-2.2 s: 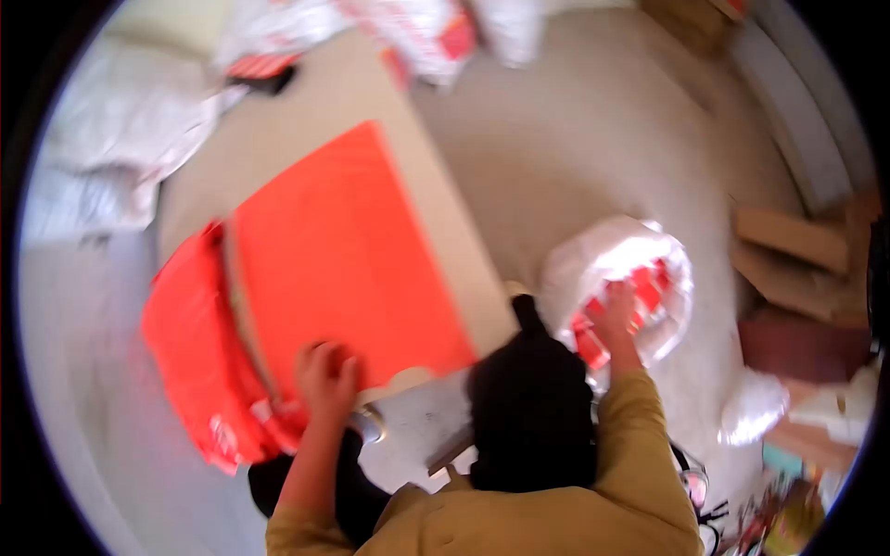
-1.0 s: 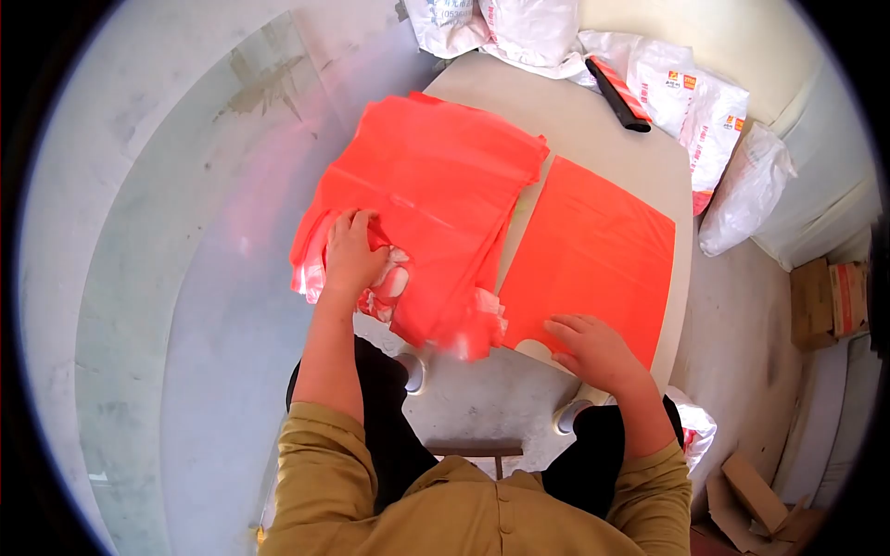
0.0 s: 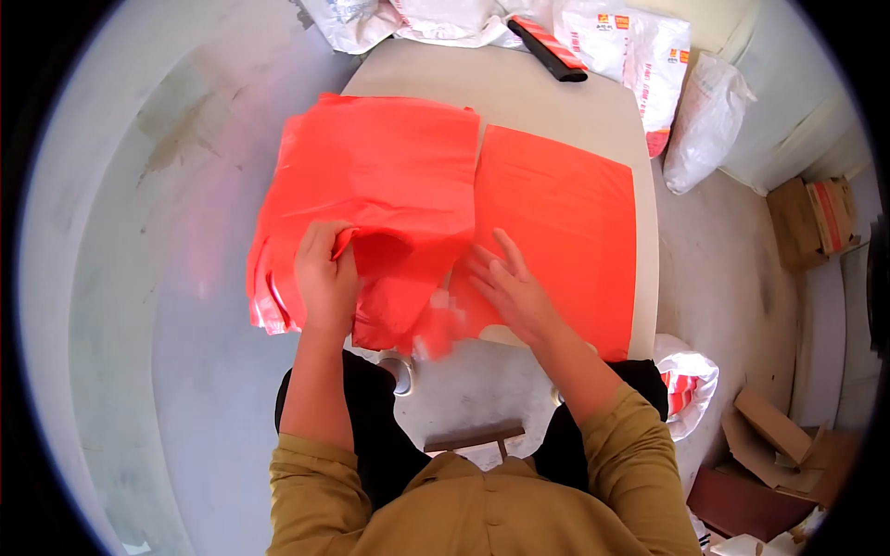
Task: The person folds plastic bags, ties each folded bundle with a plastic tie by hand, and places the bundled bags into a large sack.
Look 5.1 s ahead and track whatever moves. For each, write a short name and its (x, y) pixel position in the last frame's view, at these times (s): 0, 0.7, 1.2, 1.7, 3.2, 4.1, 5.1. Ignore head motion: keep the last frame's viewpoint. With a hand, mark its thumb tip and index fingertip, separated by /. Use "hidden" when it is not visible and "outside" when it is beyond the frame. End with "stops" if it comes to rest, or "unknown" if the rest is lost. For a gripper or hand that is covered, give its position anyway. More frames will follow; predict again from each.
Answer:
bunch of red plastic bags: (389, 202) (455, 208) (710, 241) (565, 267) (570, 247) (578, 240) (571, 247)
left hand: (343, 240)/(348, 229) (464, 272)/(470, 257) (643, 315)/(654, 303) (549, 329)/(555, 319) (553, 325)/(560, 319) (568, 295)/(577, 281) (540, 322)/(537, 315)
right hand: (494, 259)/(497, 234) (561, 229)/(546, 218) (707, 217)/(704, 202) (481, 280)/(492, 270) (640, 311)/(641, 288) (653, 295)/(652, 281) (624, 354)/(615, 349)

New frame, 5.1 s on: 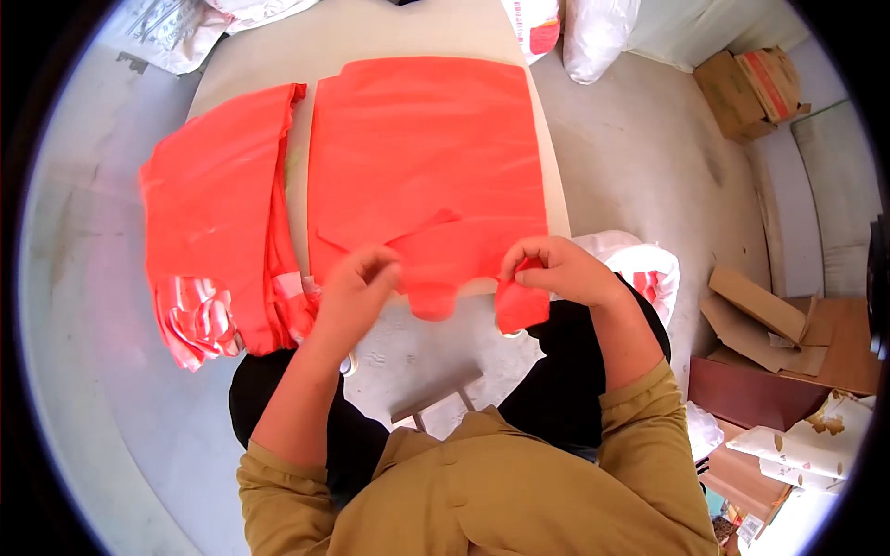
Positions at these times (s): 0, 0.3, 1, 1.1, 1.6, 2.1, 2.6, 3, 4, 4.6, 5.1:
bunch of red plastic bags: (428, 174) (427, 169) (430, 165) (428, 166) (427, 164) (428, 161) (426, 160) (423, 156) (429, 160) (427, 183) (425, 178)
left hand: (400, 274)/(398, 266) (395, 240)/(384, 192) (413, 261)/(427, 233) (409, 258)/(424, 236) (413, 248)/(422, 222) (403, 249)/(419, 230) (414, 248)/(417, 229) (411, 252)/(415, 226) (384, 265)/(408, 237) (364, 254)/(349, 262) (364, 239)/(349, 245)
right hand: (524, 281)/(510, 277) (503, 245)/(486, 247) (470, 225)/(450, 227) (463, 226)/(444, 225) (444, 236)/(431, 211) (443, 282)/(436, 275) (437, 241)/(443, 233) (448, 262)/(432, 245) (462, 259)/(432, 233) (472, 228)/(481, 228) (464, 210)/(469, 209)

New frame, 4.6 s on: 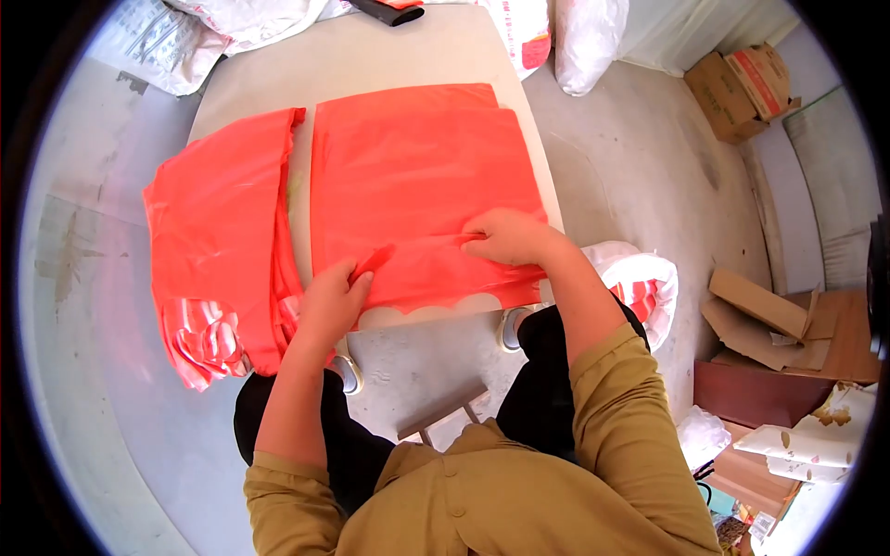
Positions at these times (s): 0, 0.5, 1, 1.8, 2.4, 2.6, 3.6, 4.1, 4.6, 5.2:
left hand: (367, 276)/(353, 284) (367, 261)/(352, 267) (366, 254)/(348, 263) (383, 291)/(389, 253) (352, 278)/(368, 253) (347, 282)/(350, 271) (334, 240)/(318, 209) (332, 241)/(317, 214) (350, 256)/(327, 216) (340, 277)/(346, 240)
right hand: (471, 248)/(479, 247) (462, 231)/(467, 229) (461, 226)/(467, 228) (480, 273)/(450, 247) (511, 253)/(481, 227) (533, 252)/(516, 235) (529, 188)/(520, 171) (526, 186)/(517, 168) (530, 206)/(519, 175) (542, 226)/(519, 199)

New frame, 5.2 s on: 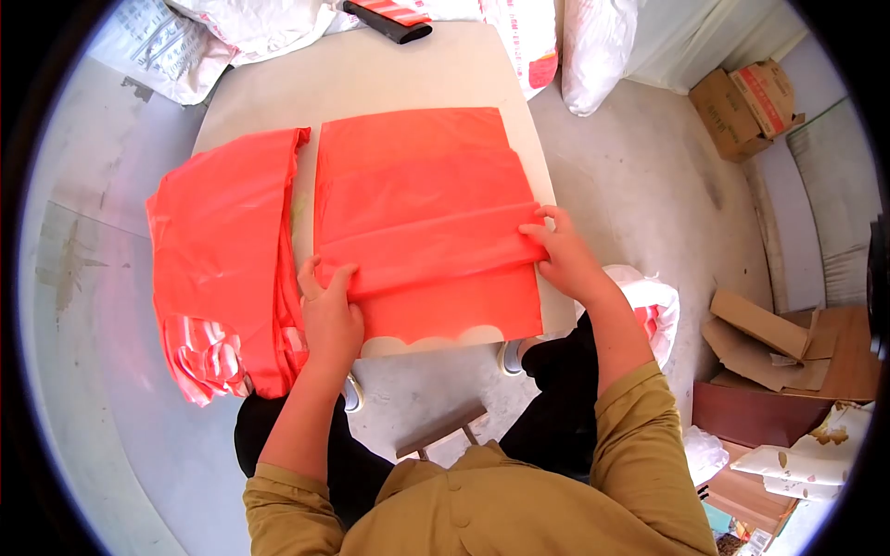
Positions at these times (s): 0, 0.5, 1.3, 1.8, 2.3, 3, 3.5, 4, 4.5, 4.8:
bunch of red plastic bags: (427, 229) (432, 251) (434, 253) (424, 255) (419, 264) (440, 251) (442, 255) (438, 255) stops
yellow-green plastic tie: hidden hidden hidden hidden hidden hidden (301, 214) (378, 242) (453, 222) (440, 254)
left hand: (343, 305)/(349, 268) (334, 303)/(340, 288) (416, 297)/(412, 249) (408, 299)/(395, 240) (316, 275)/(304, 247) (296, 208)/(294, 208) (322, 208)/(319, 203) (431, 324)/(445, 307) (390, 266)/(393, 251) (416, 274)/(413, 247)
right hand: (546, 257)/(524, 230) (560, 254)/(545, 240) (444, 289)/(425, 246) (450, 287)/(433, 226) (418, 276)/(407, 241) (425, 277)/(417, 242) (418, 275)/(406, 244) (438, 216)/(419, 228) (604, 157)/(592, 142) (453, 251)/(446, 236)

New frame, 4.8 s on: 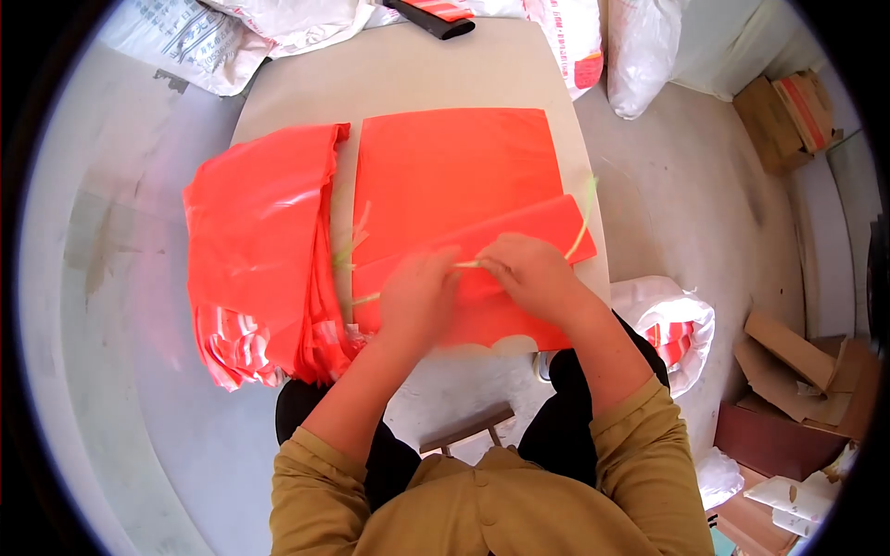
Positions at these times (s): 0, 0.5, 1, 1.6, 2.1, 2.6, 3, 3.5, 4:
bunch of red plastic bags: (473, 264) (476, 259) (490, 248) (450, 266) (450, 264) stops
yellow-green plastic tie: (480, 263) (615, 188) (657, 182) (502, 269) (503, 265) (497, 258) (504, 257) (500, 220) (472, 214)
left hand: (454, 281)/(452, 254) (464, 286)/(475, 253) (440, 264)/(455, 231) (432, 268)/(437, 258) (426, 254)/(431, 244) (428, 256)/(430, 239) (419, 247)/(418, 230) (454, 274)/(468, 254) (431, 262)/(445, 243)
right hand: (492, 261)/(487, 245) (626, 170)/(612, 164) (656, 180)/(651, 169) (489, 271)/(479, 266) (478, 266)/(464, 263) (499, 257)/(490, 252) (503, 247)/(490, 250) (498, 212)/(492, 222) (456, 234)/(455, 232)

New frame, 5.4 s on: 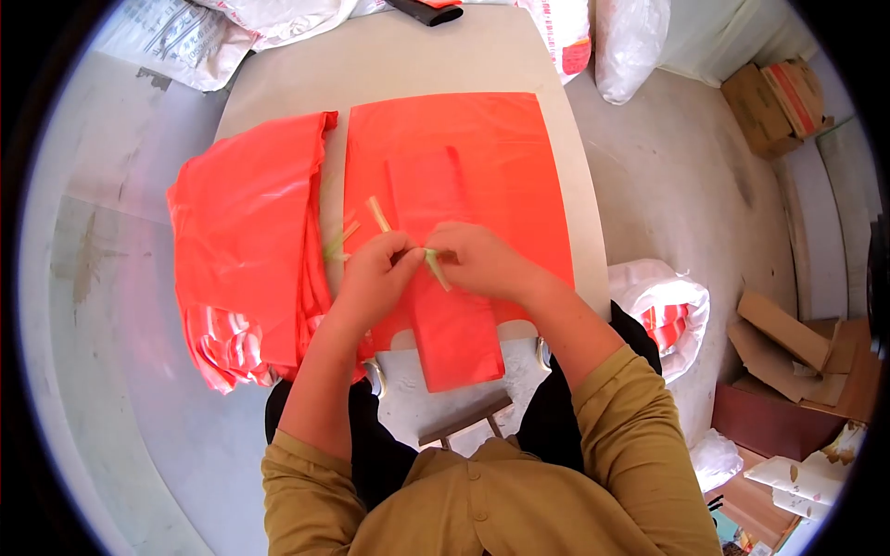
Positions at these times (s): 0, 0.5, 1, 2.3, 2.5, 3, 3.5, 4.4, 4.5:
bunch of red plastic bags: (441, 267) (434, 269) (456, 272) (451, 270) (452, 269) (449, 272) (452, 271) (406, 288) (398, 285)
yellow-green plastic tie: (427, 254) (416, 259) (427, 270) (435, 258) (423, 252) (428, 265) (428, 267) (407, 291) (404, 298)
left hand: (418, 256)/(413, 257) (387, 262)/(382, 263) (419, 273)/(417, 273) (423, 270)/(420, 267) (424, 266)/(422, 269) (423, 273)/(420, 266) (421, 270)/(421, 268) (357, 250)/(397, 244) (349, 253)/(397, 245)
right hand: (434, 263)/(438, 264) (441, 245)/(455, 252) (435, 249)/(439, 268) (433, 265)/(438, 266) (439, 265)/(430, 257) (440, 262)/(431, 255) (435, 268)/(427, 263) (450, 249)/(443, 206) (454, 244)/(462, 194)

